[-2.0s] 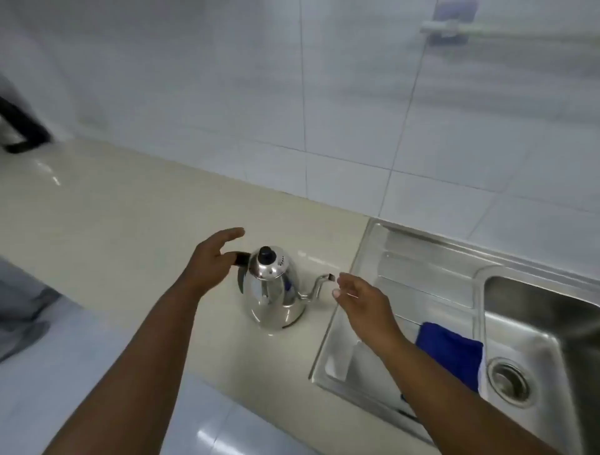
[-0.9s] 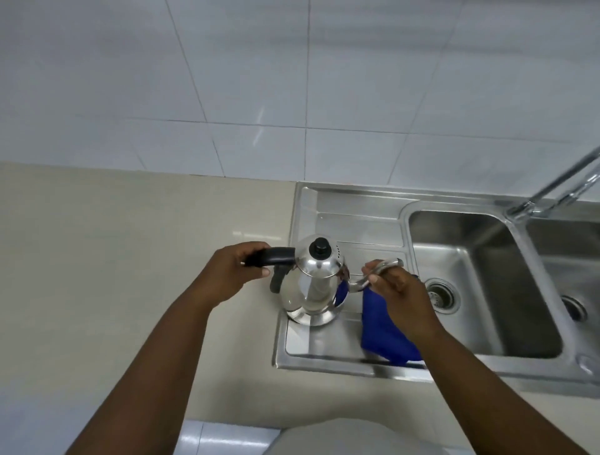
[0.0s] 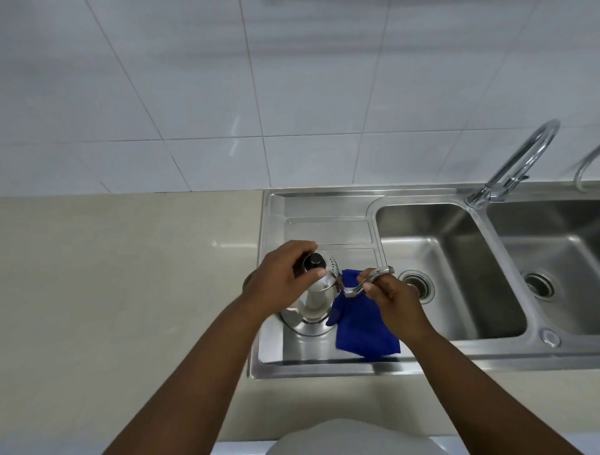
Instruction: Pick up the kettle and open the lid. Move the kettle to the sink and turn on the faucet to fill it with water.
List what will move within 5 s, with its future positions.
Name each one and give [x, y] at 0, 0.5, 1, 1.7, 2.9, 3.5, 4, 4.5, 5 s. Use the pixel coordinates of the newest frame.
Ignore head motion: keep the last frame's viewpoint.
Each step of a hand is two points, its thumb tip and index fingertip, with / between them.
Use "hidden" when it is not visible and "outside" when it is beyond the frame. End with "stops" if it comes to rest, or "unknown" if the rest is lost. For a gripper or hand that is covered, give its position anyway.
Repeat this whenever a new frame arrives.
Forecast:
steel gooseneck kettle: [315, 298] [321, 299] [311, 296] [312, 295] [341, 273] [480, 243] [486, 239] [487, 225] [478, 224]
steel kettle lid with black knob: [317, 265] [321, 265] [243, 273] [217, 319] [226, 316] stops
chrome faucet lever: [517, 180] [517, 180] [517, 180] [517, 180] [517, 180] [517, 180] [517, 180] [524, 183] [527, 189]
left hand: [322, 271]/[317, 246] [316, 258]/[316, 240] [234, 267]/[232, 242] [213, 324]/[210, 301] [288, 265]/[292, 246] [426, 229]/[430, 218] [450, 228]/[447, 219] [447, 218]/[446, 208] [442, 215]/[445, 204]
right hand: [365, 287]/[359, 277] [365, 286]/[359, 277] [366, 285]/[359, 278] [367, 283]/[361, 277] [396, 262]/[388, 255] [526, 230]/[528, 222] [530, 236]/[527, 219] [537, 201]/[524, 178] [519, 220]/[519, 211]

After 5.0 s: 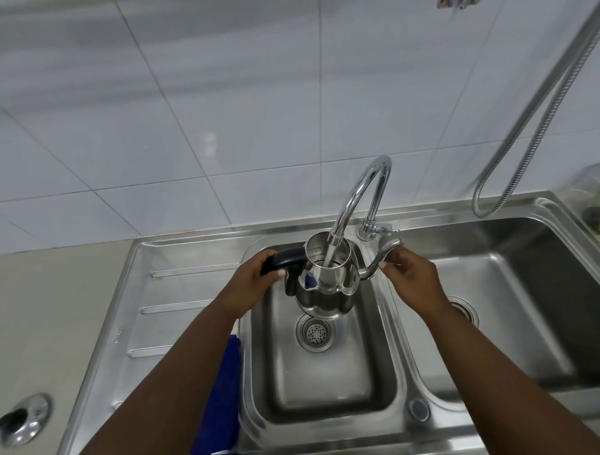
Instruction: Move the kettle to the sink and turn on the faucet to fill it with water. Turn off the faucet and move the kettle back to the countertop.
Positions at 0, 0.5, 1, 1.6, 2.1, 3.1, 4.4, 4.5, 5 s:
steel gooseneck kettle: [327, 279] [324, 276] [322, 276] [322, 276] [323, 275] [324, 276] [220, 349] [189, 362] [90, 396]
chrome faucet lever: [387, 230] [387, 230] [387, 230] [387, 230] [387, 230] [392, 220] [384, 218] stops
left hand: [284, 272]/[286, 259] [280, 269]/[282, 257] [278, 269]/[281, 257] [280, 269]/[281, 255] [280, 269]/[281, 255] [281, 271]/[282, 259] [164, 338]/[165, 323] [131, 353]/[132, 337] [30, 387]/[26, 374]
right hand: [382, 266]/[380, 256] [376, 259]/[371, 255] [374, 258]/[370, 254] [374, 258]/[368, 254] [375, 258]/[370, 254] [380, 266]/[391, 226] [289, 325]/[278, 320] [260, 336]/[249, 329] [166, 372]/[155, 366]

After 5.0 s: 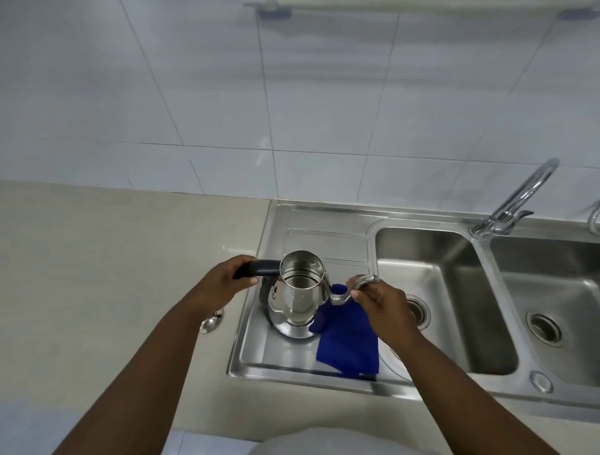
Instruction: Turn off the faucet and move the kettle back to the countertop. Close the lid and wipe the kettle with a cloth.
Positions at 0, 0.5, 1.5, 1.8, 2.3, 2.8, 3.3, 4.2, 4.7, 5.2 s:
steel kettle lid with black knob: [212, 321] [212, 321] [212, 286] [279, 266] [303, 272] stops
blue cloth: [349, 336] [349, 336] [349, 336] [349, 336] [349, 336] [349, 336] [349, 336] [349, 336] [343, 316] [332, 305]
left hand: [256, 280]/[261, 268] [255, 284]/[259, 271] [206, 292]/[206, 270] [274, 267]/[277, 246] [302, 271]/[305, 251] [299, 270]/[305, 252] [300, 274]/[306, 254] [303, 275]/[312, 256] stops
right hand: [353, 294]/[348, 286] [349, 298]/[343, 289] [349, 298]/[344, 290] [349, 298]/[343, 289] [349, 298]/[344, 289] [348, 299]/[342, 288] [348, 298]/[345, 288] [332, 259]/[329, 252] [346, 323]/[348, 310] [341, 300]/[337, 292]

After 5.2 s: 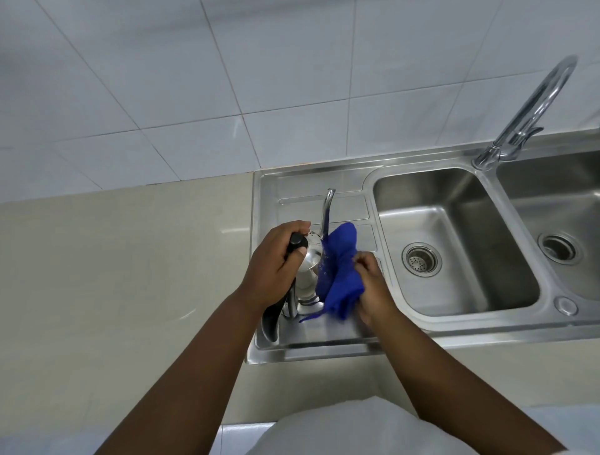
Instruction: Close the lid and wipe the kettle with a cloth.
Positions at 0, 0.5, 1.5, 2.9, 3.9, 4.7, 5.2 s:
steel gooseneck kettle: [307, 279] [295, 281] [299, 282] [300, 294] [300, 296] [315, 274] [312, 272]
blue cloth: [340, 272] [312, 257] [320, 246] [319, 252] [314, 254] [337, 251] [334, 261]
left hand: [298, 249]/[308, 227] [298, 237]/[308, 228] [304, 240]/[309, 227] [314, 241]/[303, 206] [318, 233]/[305, 197] [317, 234]/[277, 208] [317, 238]/[298, 202]
right hand: [349, 265]/[343, 258] [317, 261]/[321, 230] [328, 250]/[331, 229] [331, 244]/[325, 222] [325, 219]/[302, 221] [330, 210]/[311, 237] [329, 229]/[312, 237]

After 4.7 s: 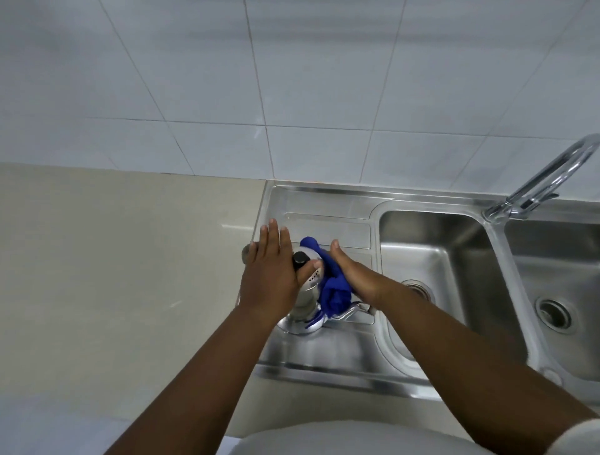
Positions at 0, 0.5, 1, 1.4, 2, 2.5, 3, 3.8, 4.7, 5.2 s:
steel gooseneck kettle: [306, 298] [302, 297] [302, 297] [299, 295] [304, 295] [299, 306] [281, 320] [277, 318] [284, 316] [301, 294]
steel kettle lid with black knob: [304, 264] [300, 268] [297, 268] [295, 268] [297, 269] [300, 273] [292, 272] [296, 272] [299, 266] [304, 267]
blue cloth: [332, 280] [330, 287] [325, 283] [321, 267] [323, 280] [329, 290] [303, 296] [301, 290] [306, 283] [318, 295]
left hand: [315, 260]/[282, 225] [314, 264]/[303, 224] [313, 259]/[287, 222] [315, 262]/[293, 225] [318, 265]/[297, 226] [318, 281]/[299, 231] [313, 286]/[293, 235] [305, 282]/[313, 244] [308, 270]/[306, 234] [310, 265]/[306, 232]
right hand: [332, 238]/[309, 259] [328, 256]/[310, 259] [326, 274]/[320, 256] [320, 268]/[310, 245] [330, 263]/[315, 257] [332, 254]/[309, 257] [315, 263]/[305, 259] [313, 278]/[317, 255] [316, 278]/[326, 253] [299, 313]/[335, 283]

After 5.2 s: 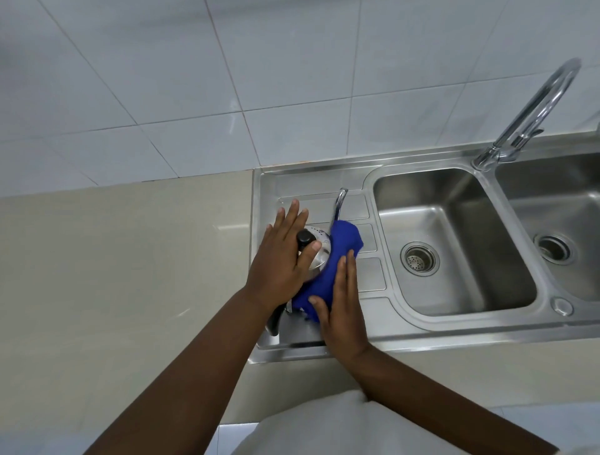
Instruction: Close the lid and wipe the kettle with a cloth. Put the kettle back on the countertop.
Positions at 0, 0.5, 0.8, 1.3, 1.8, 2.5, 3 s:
steel gooseneck kettle: [312, 270] [301, 283] [309, 269] [313, 273] [305, 265] [269, 256] [178, 275]
steel kettle lid with black knob: [309, 244] [303, 238] [305, 238] [306, 237] [305, 235] [263, 218] [163, 238]
blue cloth: [330, 267] [328, 244] [348, 278] [365, 283] [362, 294] stops
left hand: [316, 240]/[305, 209] [319, 242]/[312, 205] [316, 246]/[316, 201] [318, 236]/[304, 200] [285, 235]/[270, 203] [211, 261]/[209, 241] [119, 279]/[119, 261]
right hand: [313, 290]/[343, 254] [318, 276]/[328, 240] [355, 305]/[349, 269] [347, 319]/[352, 282] [360, 247]/[357, 230] [328, 224]/[321, 218] [227, 245]/[217, 239]

